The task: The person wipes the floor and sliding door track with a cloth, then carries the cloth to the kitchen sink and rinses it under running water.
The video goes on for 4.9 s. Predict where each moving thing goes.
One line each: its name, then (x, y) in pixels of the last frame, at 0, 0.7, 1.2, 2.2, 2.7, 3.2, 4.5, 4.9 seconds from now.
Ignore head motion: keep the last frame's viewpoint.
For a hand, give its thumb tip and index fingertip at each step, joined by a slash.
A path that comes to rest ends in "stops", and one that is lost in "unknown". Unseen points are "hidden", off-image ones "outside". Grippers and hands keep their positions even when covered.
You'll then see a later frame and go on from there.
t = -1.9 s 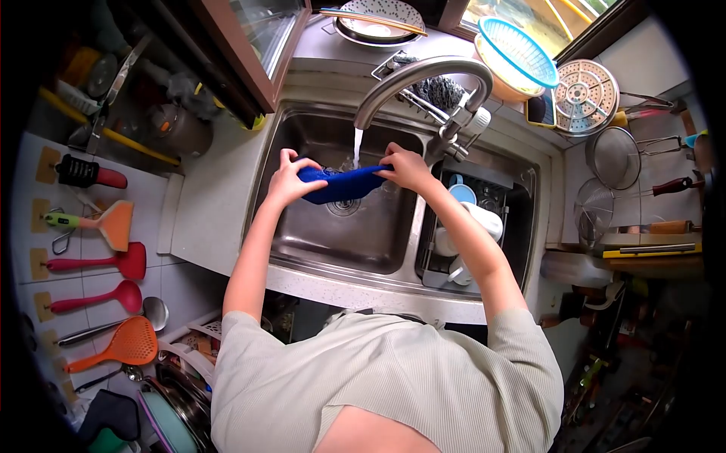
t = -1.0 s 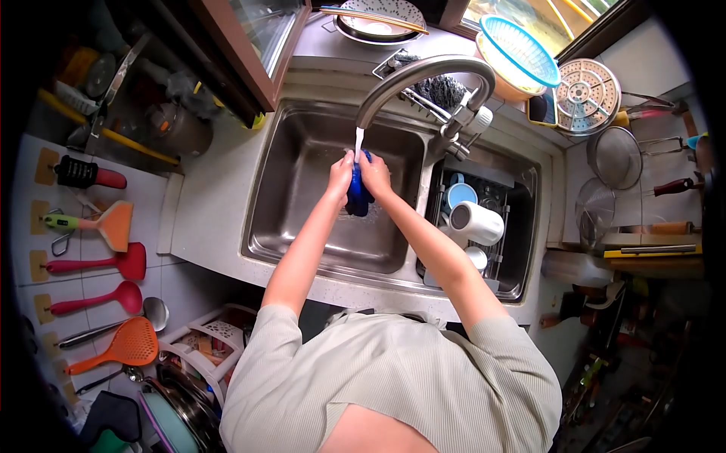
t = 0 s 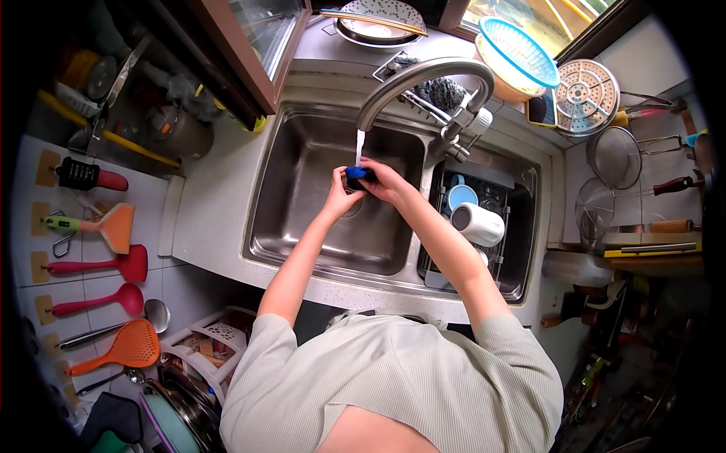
blue and dark gray cloth: (357, 177) (350, 179) (363, 169) (385, 163) (363, 173) (343, 177) (356, 187) (363, 181)
left hand: (364, 192)/(349, 169) (328, 147)/(331, 152) (340, 153)/(340, 160) (354, 144)/(362, 147) (332, 146)/(342, 148) (324, 156)/(326, 152) (356, 156)/(359, 156) (363, 151)/(366, 149)
right hand: (360, 163)/(358, 156) (376, 155)/(383, 161) (374, 157)/(373, 153) (413, 127)/(405, 129) (390, 134)/(384, 135) (353, 148)/(349, 154) (477, 131)/(484, 135) (475, 132)/(476, 135)

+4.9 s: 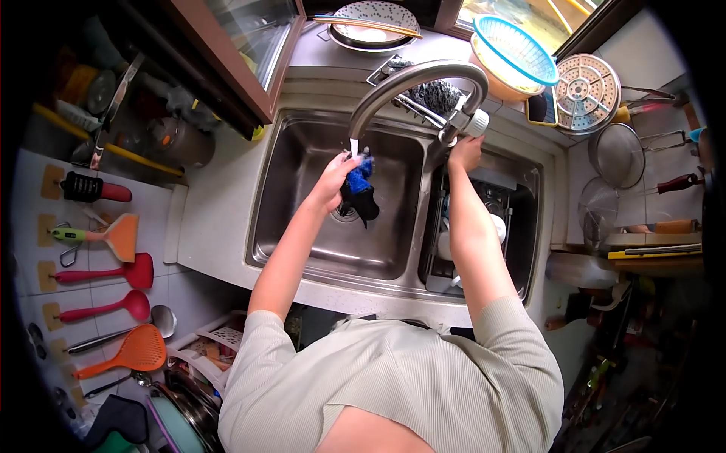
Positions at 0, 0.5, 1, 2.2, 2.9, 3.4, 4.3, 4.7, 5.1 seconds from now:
blue and dark gray cloth: (360, 187) (357, 183) (360, 179) (356, 168) (346, 182) (349, 172) (341, 181) (361, 184) (352, 182)
left hand: (358, 157)/(362, 155) (356, 153)/(360, 152) (357, 147)/(363, 147) (347, 151)/(360, 157) (337, 153)/(341, 153) (341, 157)/(347, 164) (307, 171)/(302, 144) (345, 195)/(352, 174) (342, 159)/(344, 159)
right hand: (474, 133)/(475, 136) (473, 133)/(476, 134) (472, 132)/(478, 132) (347, 158)/(358, 163) (360, 173)/(350, 179) (344, 159)/(351, 165) (359, 178)/(356, 166) (354, 181)/(347, 171) (367, 163)/(364, 166)

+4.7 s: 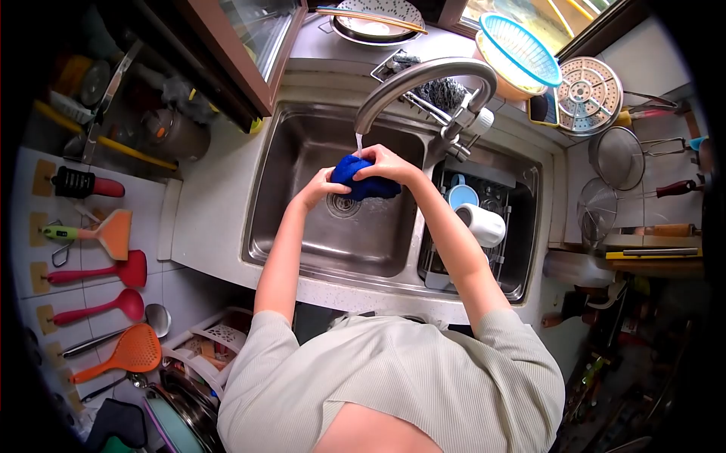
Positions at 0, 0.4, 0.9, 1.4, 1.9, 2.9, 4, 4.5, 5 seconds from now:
blue and dark gray cloth: (362, 180) (353, 178) (360, 194) (369, 171) (351, 179) (359, 175) (360, 182) (338, 184) (354, 173)
left hand: (346, 191)/(352, 169) (343, 154)/(345, 154) (354, 154)/(361, 171) (368, 188)/(360, 158) (329, 153)/(353, 157) (324, 186)/(323, 170) (348, 160)/(347, 155) (318, 174)/(317, 165) (334, 161)/(337, 157)
right hand: (356, 177)/(348, 166) (368, 159)/(365, 161) (359, 148)/(363, 152) (365, 145)/(361, 152) (361, 151)/(360, 145) (386, 165)/(388, 153) (369, 168)/(373, 148) (371, 182)/(373, 174) (378, 147)/(375, 149)

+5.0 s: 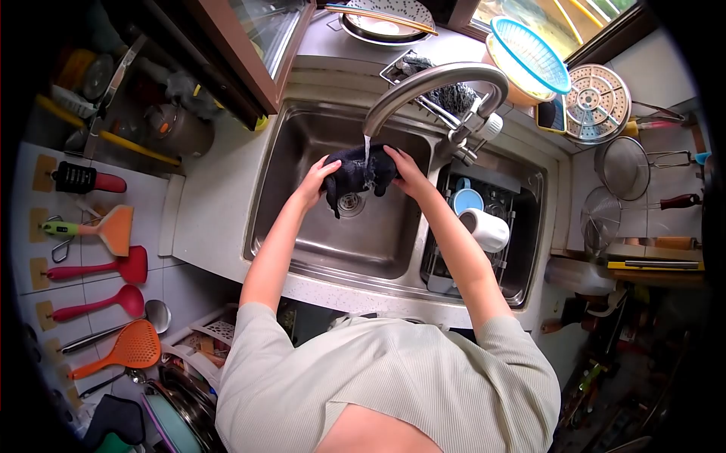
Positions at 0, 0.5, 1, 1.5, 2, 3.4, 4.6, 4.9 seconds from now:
blue and dark gray cloth: (360, 173) (370, 184) (360, 172) (347, 176) (367, 164) (361, 185) (368, 222) (367, 216)
left hand: (340, 161)/(343, 157) (359, 152)/(368, 168) (357, 157)/(356, 153) (349, 153)/(351, 152) (379, 199)/(359, 151) (380, 192)/(379, 181) (379, 233)/(380, 235) (374, 230)/(369, 229)
right hand: (385, 148)/(381, 150) (369, 146)/(373, 153) (381, 160)/(384, 153) (345, 183)/(348, 160) (381, 169)/(367, 136) (427, 154)/(432, 148) (364, 210)/(358, 178) (354, 190)/(358, 201)

